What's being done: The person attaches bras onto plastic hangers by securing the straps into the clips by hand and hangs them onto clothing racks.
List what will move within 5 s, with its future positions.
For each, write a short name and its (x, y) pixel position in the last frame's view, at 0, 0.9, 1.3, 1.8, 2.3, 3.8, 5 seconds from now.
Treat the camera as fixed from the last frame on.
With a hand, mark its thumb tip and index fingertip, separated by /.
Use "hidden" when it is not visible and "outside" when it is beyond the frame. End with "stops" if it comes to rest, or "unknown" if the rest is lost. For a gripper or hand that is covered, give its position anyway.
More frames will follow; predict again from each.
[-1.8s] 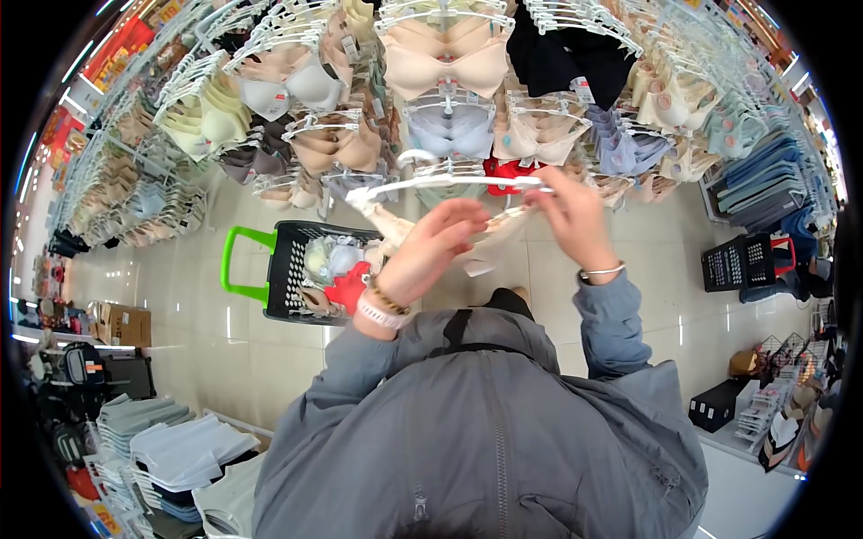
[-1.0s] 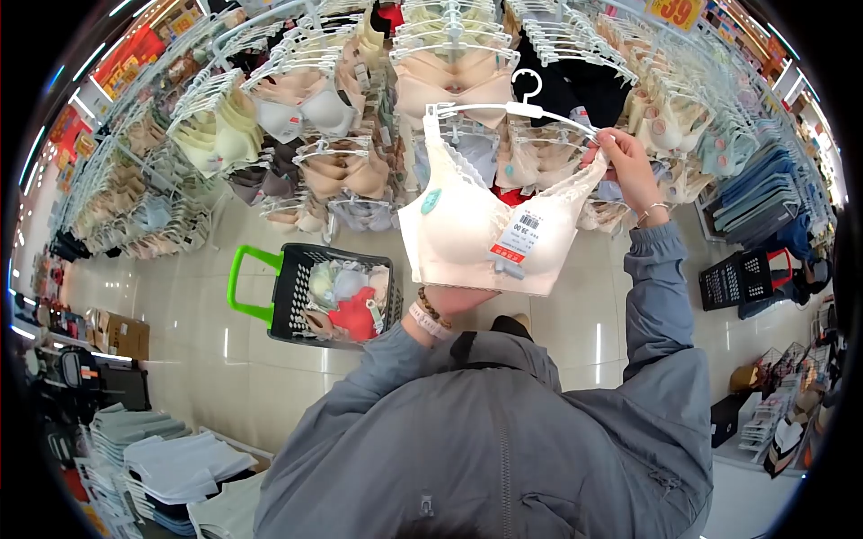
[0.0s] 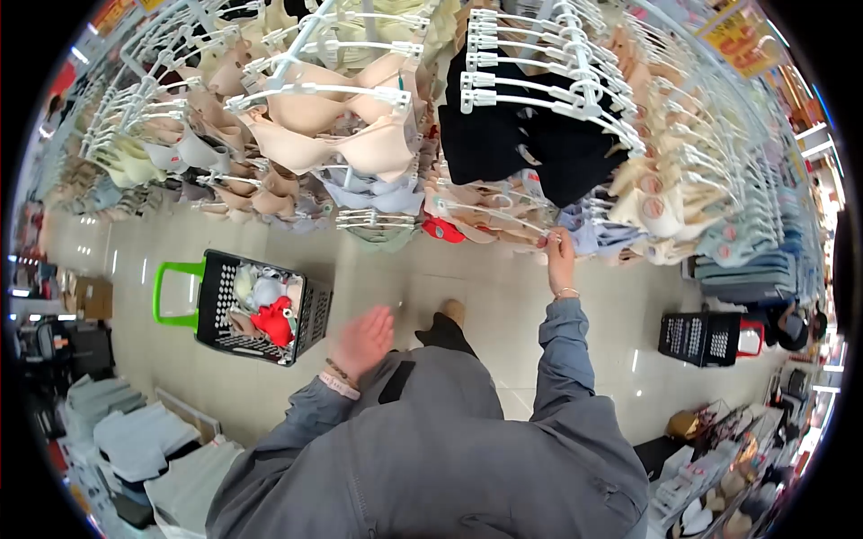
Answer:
cream lace bra on a white hanger: (488, 226) (493, 220) (491, 219) (477, 221) (478, 209) stops
left hand: (357, 315)/(377, 306) (402, 300)/(412, 288) (396, 300)/(406, 288) (390, 304)/(398, 291) (306, 349)/(313, 338) unknown
right hand: (551, 234)/(546, 238) (544, 207)/(543, 201) (542, 200)/(547, 193) (503, 189)/(504, 182) (517, 195)/(520, 186) (477, 426)/(476, 425) (389, 400)/(395, 403)

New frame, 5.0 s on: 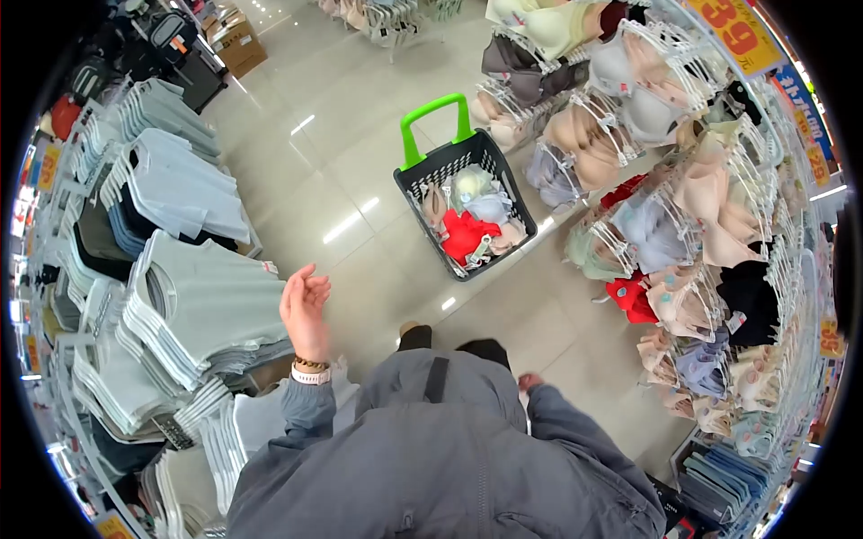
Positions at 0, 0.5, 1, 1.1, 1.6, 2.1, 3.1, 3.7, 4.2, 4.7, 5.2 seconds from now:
pale lavender lace bra: (488, 208) (488, 208) (494, 207) (497, 198) (531, 154) (573, 346) (661, 465) (666, 493) (654, 486) (645, 527) (646, 407)
left hand: (297, 280)/(312, 267) (396, 256)/(403, 257) (432, 239)/(434, 238) (430, 239)/(433, 237) (414, 235)/(422, 218) (542, 349)/(551, 329) (653, 450)/(665, 433) (678, 440)/(692, 434) (660, 420)/(662, 406) (606, 514)/(611, 506) (590, 470)/(596, 455)
right hand: (517, 376)/(516, 381) (488, 233)/(490, 229) (488, 227)/(492, 220) (493, 212)/(498, 209) (551, 187)/(544, 179) (592, 388)/(603, 366) (647, 503)/(657, 486) (638, 538)/(647, 524) outside/(638, 531) (652, 509)/(664, 491) (658, 449)/(655, 416)

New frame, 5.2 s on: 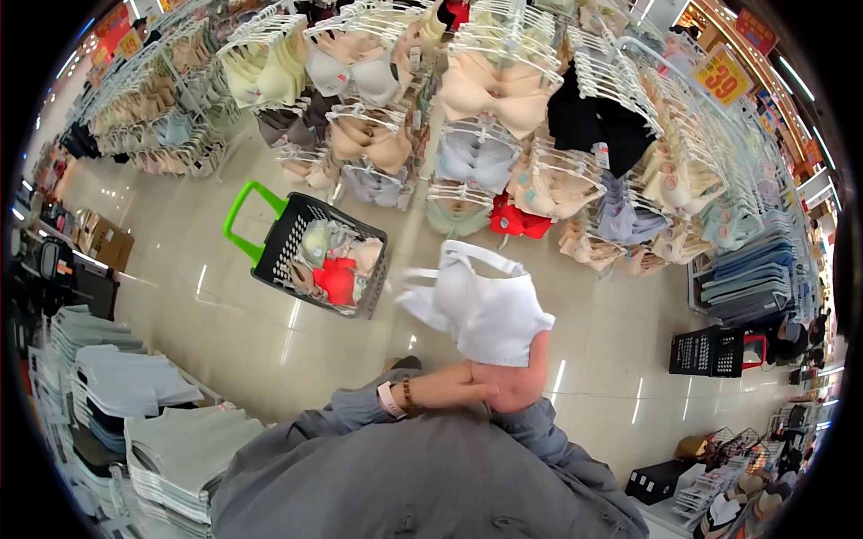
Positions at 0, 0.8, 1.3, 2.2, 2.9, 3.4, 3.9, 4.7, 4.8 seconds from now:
pale lavender lace bra: (479, 305) (469, 232) (547, 149) (386, 160) (418, 152) (438, 136) (438, 144) (445, 138) (446, 139)
left hand: (492, 398)/(505, 380) (477, 227)/(483, 216) (570, 83)/(576, 68) (356, 56)/(364, 47) (342, 101)/(345, 97) (444, 138)/(429, 110) (454, 168)/(449, 142) (469, 151)/(470, 146) (469, 150)/(472, 146)
right hand: (551, 331)/(504, 305) (481, 257)/(462, 258) (479, 213)/(467, 205) (462, 249)/(456, 253) (556, 174)/(557, 169) (503, 173)/(498, 165) (489, 172)/(495, 162) stops

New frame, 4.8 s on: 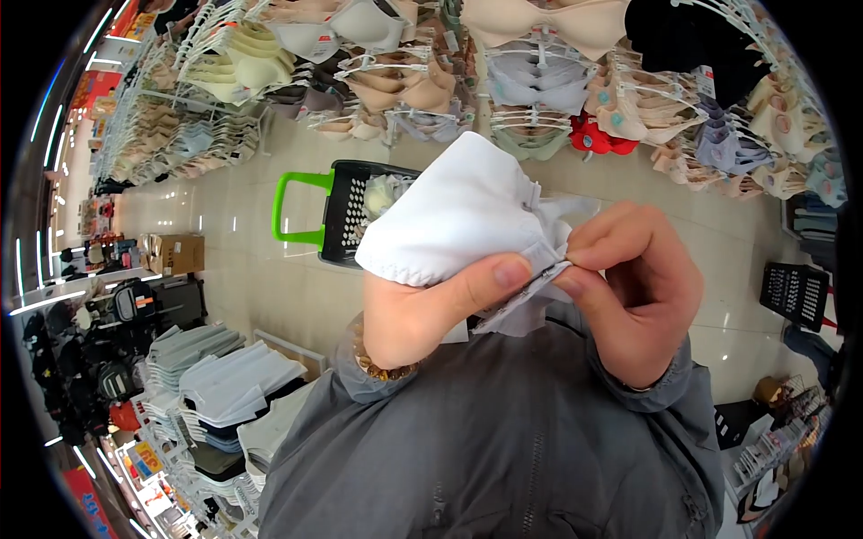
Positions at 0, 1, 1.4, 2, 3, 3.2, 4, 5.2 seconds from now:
pale lavender lace bra: (468, 226) (499, 212) (498, 207) (493, 212) (642, 244) (619, 250) (609, 272) (651, 314)
left hand: (517, 265)/(524, 240) (526, 196)/(532, 183) (532, 206)/(548, 181) (395, 149)/(485, 129) (518, 170)/(564, 153) (513, 189)/(558, 172) (511, 245)/(519, 252) (681, 273)/(716, 262)
right hand: (560, 276)/(579, 260) (557, 243)/(589, 188) (553, 242)/(589, 177) (569, 243)/(583, 193) (808, 238)/(784, 109) (736, 246)/(759, 139) (711, 275)/(732, 261) (684, 275)/(702, 259)

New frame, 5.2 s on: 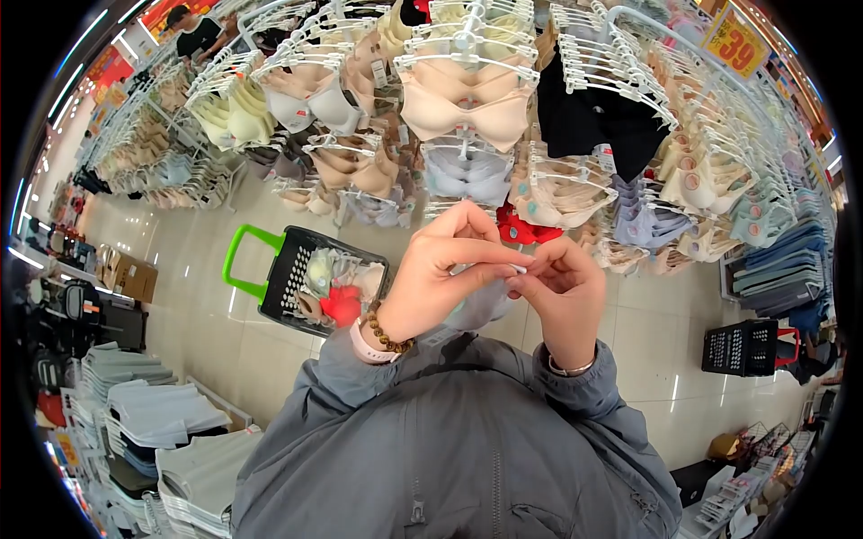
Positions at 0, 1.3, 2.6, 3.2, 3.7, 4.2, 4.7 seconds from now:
pale lavender lace bra: (479, 305) (489, 304) (480, 308) (478, 305) (478, 298) (384, 242) (290, 262)
left hand: (499, 269)/(523, 252) (503, 269)/(512, 254) (496, 264)/(506, 254) (494, 269)/(508, 262) (488, 280)/(494, 265) (417, 251)/(423, 239) (329, 238)/(334, 242)
right hand: (511, 277)/(527, 263) (524, 274)/(535, 270) (514, 298)/(517, 278) (515, 280)/(528, 271) (502, 269)/(503, 260) (427, 238)/(428, 238) (332, 228)/(336, 230)

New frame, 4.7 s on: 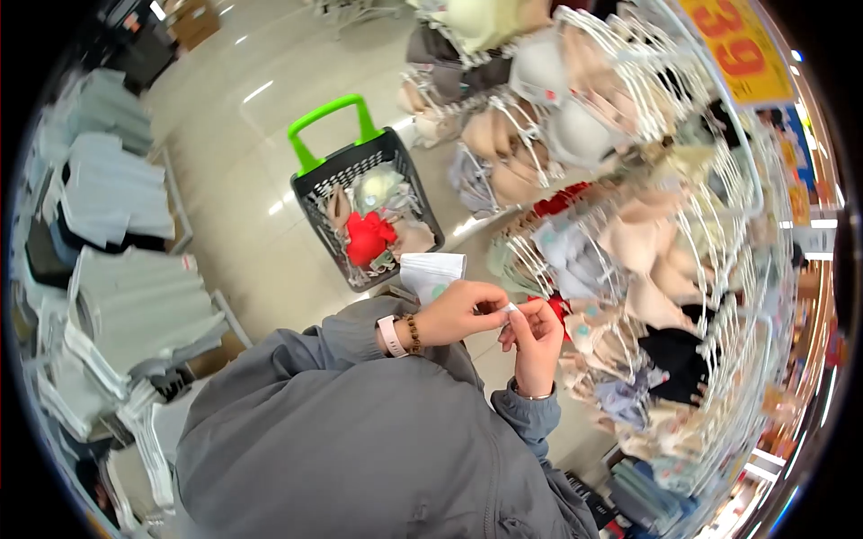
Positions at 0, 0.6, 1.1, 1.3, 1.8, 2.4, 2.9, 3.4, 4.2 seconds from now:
pale lavender lace bra: (431, 276) (397, 238) (309, 228) (271, 224) (248, 194) (350, 293) (408, 395) (412, 402) (430, 375)
white plastic clip hanger: hidden hidden hidden hidden (356, 212) (452, 234) (486, 340) (554, 341) (487, 396)
left hand: (504, 319)/(498, 315) (427, 243)/(429, 247) (315, 258)/(317, 254) (253, 260)/(256, 257) (238, 230)/(241, 232) (315, 310)/(318, 307) (363, 381)/(371, 381) (377, 392)/(389, 391) (427, 361)/(450, 356)
right hand: (515, 311)/(513, 314) (434, 227)/(439, 233) (355, 196)/(361, 192) (353, 198)/(361, 188) (370, 220)/(372, 212) (523, 280)/(510, 274) (541, 409)/(538, 393) (503, 423)/(506, 416) (515, 441)/(537, 436)

